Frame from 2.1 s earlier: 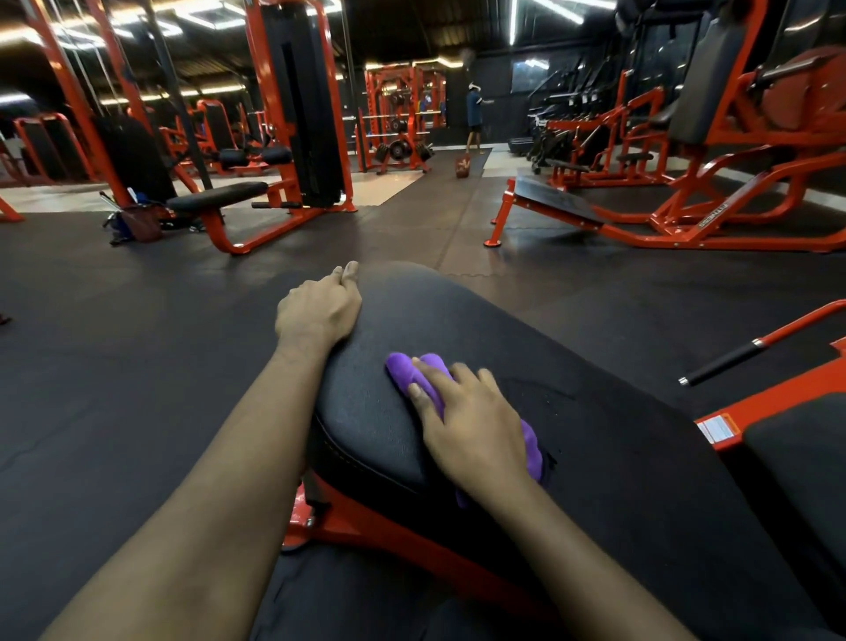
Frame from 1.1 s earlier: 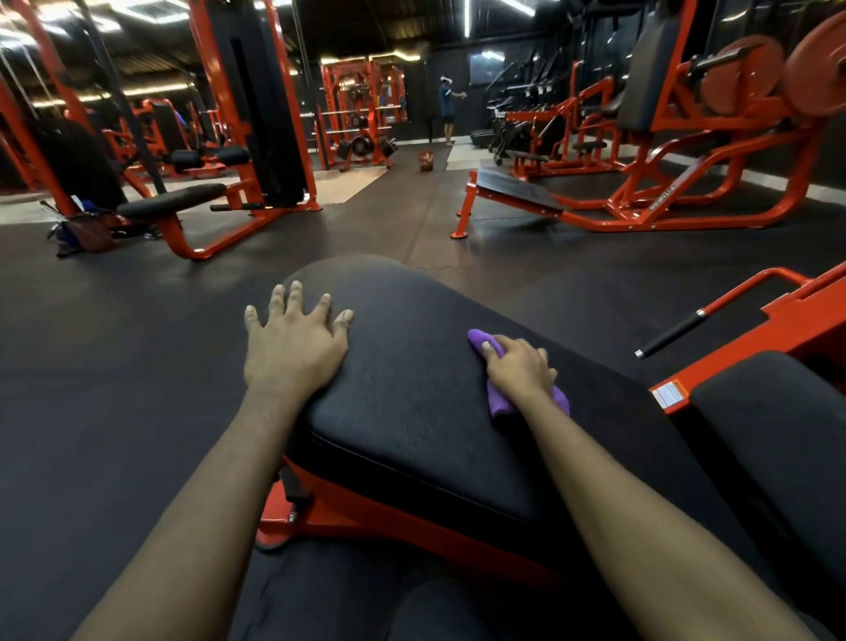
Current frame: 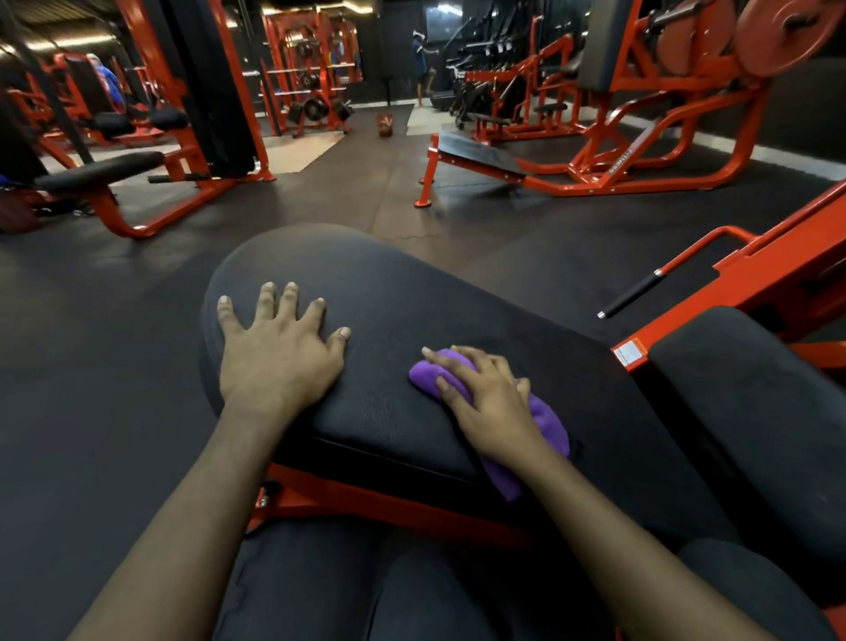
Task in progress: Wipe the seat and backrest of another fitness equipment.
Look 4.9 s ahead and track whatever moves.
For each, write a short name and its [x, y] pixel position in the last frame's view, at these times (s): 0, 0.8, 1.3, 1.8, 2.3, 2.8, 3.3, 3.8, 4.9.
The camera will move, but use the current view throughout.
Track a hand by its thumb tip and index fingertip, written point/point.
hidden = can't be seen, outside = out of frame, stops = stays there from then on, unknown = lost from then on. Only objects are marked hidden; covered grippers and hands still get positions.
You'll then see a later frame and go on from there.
purple cleaning cloth: [489, 415] [513, 419] [512, 350] [525, 433] [533, 442] [523, 444] [494, 399] [480, 296] [540, 324]
left hand: [341, 323]/[318, 294] [372, 334]/[346, 309] [381, 338]/[343, 328] [386, 335]/[357, 333] [395, 348]/[357, 331] [396, 348]/[360, 332] [404, 303]/[388, 302] [430, 251]/[422, 259] [443, 258]/[432, 271]
right hand: [438, 375]/[431, 345] [468, 379]/[461, 351] [483, 322]/[487, 315] [487, 379]/[493, 369] [498, 396]/[499, 375] [485, 390]/[491, 377] [454, 362]/[455, 332] [456, 269]/[458, 259] [519, 296]/[524, 297]

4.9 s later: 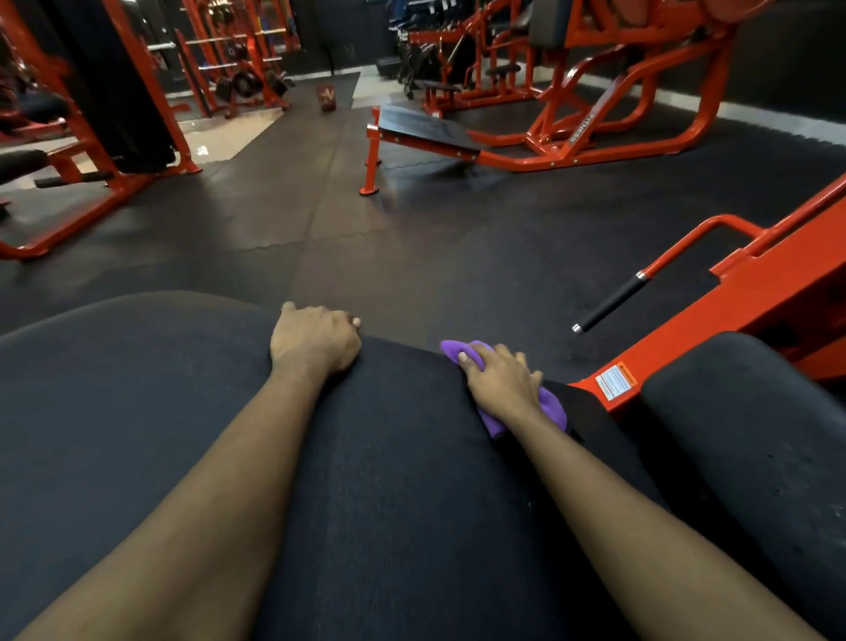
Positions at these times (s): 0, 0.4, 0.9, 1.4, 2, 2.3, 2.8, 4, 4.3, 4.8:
purple cleaning cloth: [502, 389] [482, 384] [560, 402] [571, 404] [595, 405] [529, 381] [598, 416] outside outside outside
left hand: [352, 315]/[342, 329] [354, 314]/[343, 331] [365, 324]/[358, 337] [443, 349]/[428, 359] [444, 345]/[429, 356] [443, 344]/[428, 355] [437, 337]/[428, 348] [436, 638]/[432, 566] outside outside/[430, 636]
right hand: [469, 353]/[478, 346] [439, 344]/[439, 333] [526, 368]/[532, 362] [541, 373]/[542, 365] [558, 368]/[552, 371] [496, 358]/[492, 353] [567, 375]/[569, 374] [537, 640]/[539, 588] outside/[513, 609] outside/[510, 598]

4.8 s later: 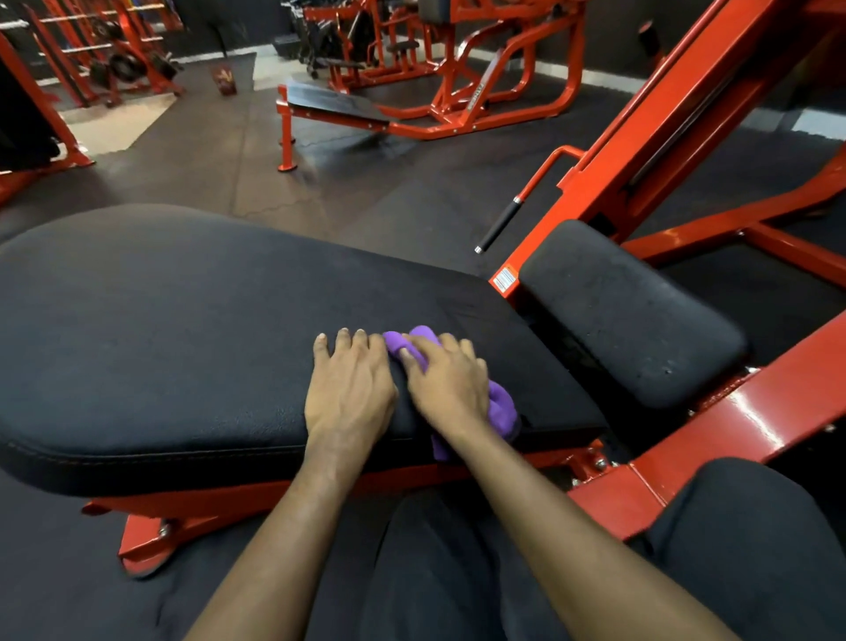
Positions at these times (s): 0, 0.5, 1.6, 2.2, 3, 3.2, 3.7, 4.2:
purple cleaning cloth: [451, 390] [515, 398] [465, 303] [483, 330] [508, 306] [441, 274] [510, 308] [536, 337]
left hand: [373, 362]/[372, 348] [379, 361]/[376, 348] [414, 278]/[406, 273] stops
right hand: [411, 351]/[417, 338] [483, 351]/[485, 344] [442, 282]/[442, 271] [453, 305]/[455, 290] [480, 281]/[482, 279] [418, 263]/[415, 254] [489, 293]/[493, 286] [513, 317]/[518, 311]

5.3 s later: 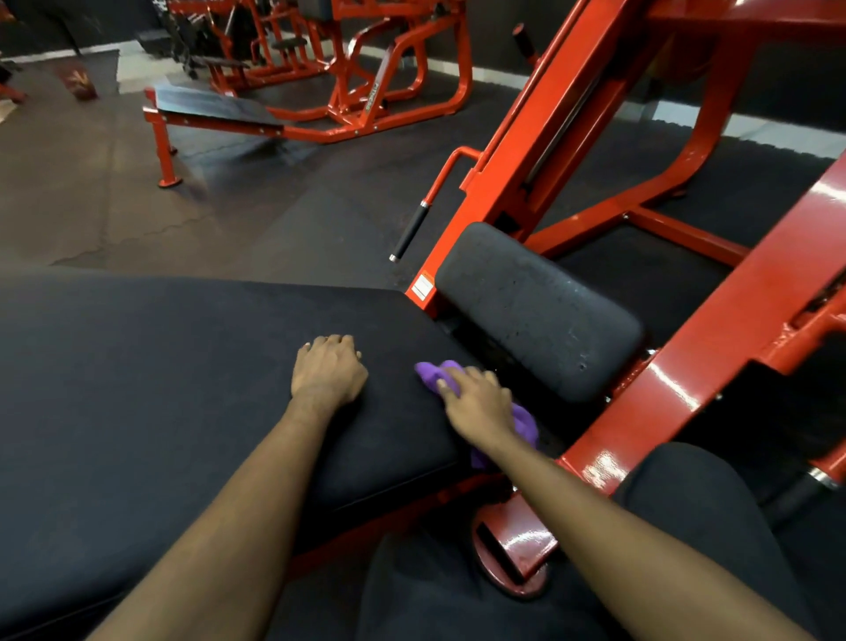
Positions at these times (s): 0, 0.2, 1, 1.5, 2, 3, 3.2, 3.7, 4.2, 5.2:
purple cleaning cloth: [476, 410] [466, 412] [444, 333] [472, 368] [439, 329] [444, 334] [414, 308] [441, 337] [458, 413] [368, 400]
left hand: [352, 350]/[347, 349] [361, 347]/[352, 341] [373, 324]/[362, 312] [371, 324]/[361, 314] [364, 307]/[353, 293] [342, 295]/[326, 283] [341, 297]/[326, 284] [346, 305]/[331, 290] [349, 369]/[344, 349] [202, 438]/[201, 402]
right hand: [444, 381]/[449, 369] [428, 389]/[427, 365] [419, 312]/[422, 305] [441, 349]/[445, 336] [413, 308]/[417, 300] [418, 316]/[417, 304] [391, 289]/[395, 284] [416, 333]/[411, 318] [413, 391]/[412, 375] [312, 386]/[301, 360]

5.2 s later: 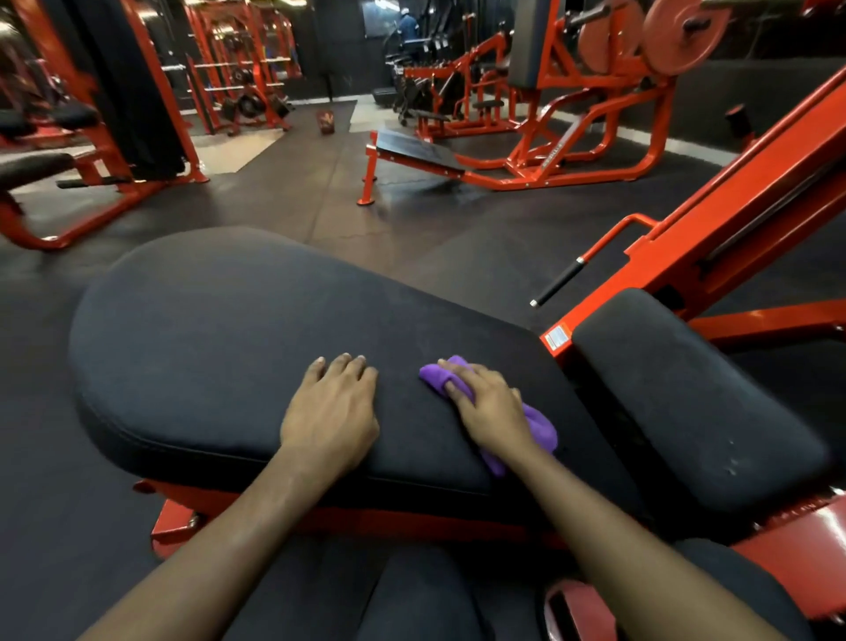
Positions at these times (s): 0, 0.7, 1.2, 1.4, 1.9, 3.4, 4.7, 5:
purple cleaning cloth: [489, 412] [457, 342] [389, 293] [369, 291] [446, 342] [282, 325] [221, 249] [222, 338]
left hand: [369, 388]/[372, 362] [363, 395]/[357, 375] [372, 383]/[363, 374] [372, 382]/[366, 374] [353, 384]/[356, 377] [123, 346]/[149, 325] [82, 351]/[75, 327] [67, 372]/[88, 365]
right hand: [447, 383]/[444, 360] [434, 324]/[431, 308] [358, 278]/[355, 269] [341, 291]/[328, 274] [405, 326]/[405, 313] [240, 335]/[218, 311] [159, 241]/[166, 235] [136, 335]/[134, 313]

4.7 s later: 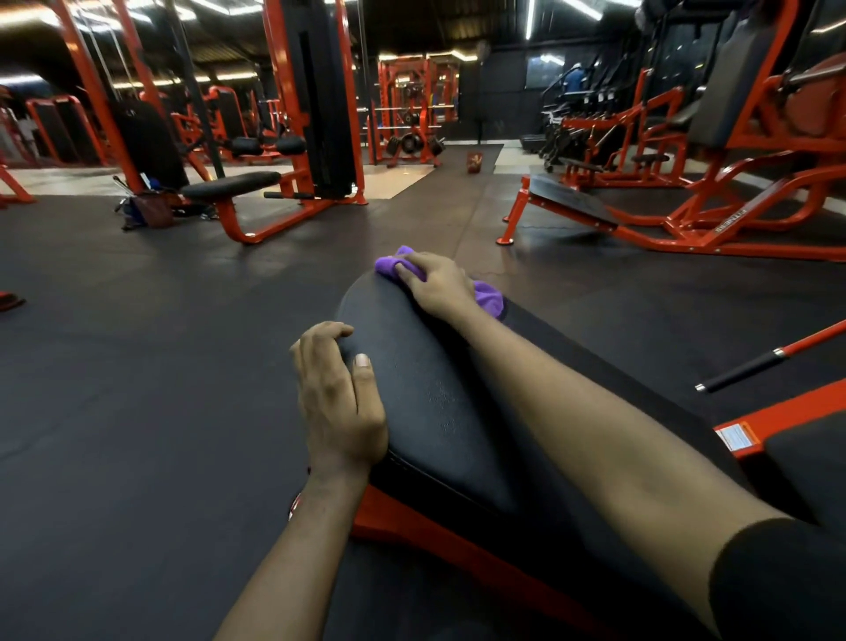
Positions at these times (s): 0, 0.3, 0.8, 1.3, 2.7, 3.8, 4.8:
purple cleaning cloth: [439, 282] [450, 370] [451, 515] [538, 551] outside outside outside
left hand: [356, 358]/[351, 336] [341, 373]/[345, 368] [338, 382]/[345, 359] [400, 415]/[418, 392] [664, 560]/[648, 520] [681, 559]/[652, 561] [753, 508]/[737, 482]
right hand: [397, 268]/[397, 262] [391, 352]/[385, 330] [392, 511]/[380, 464] [490, 506]/[514, 463] [739, 621]/[755, 602] outside outside/[836, 615]

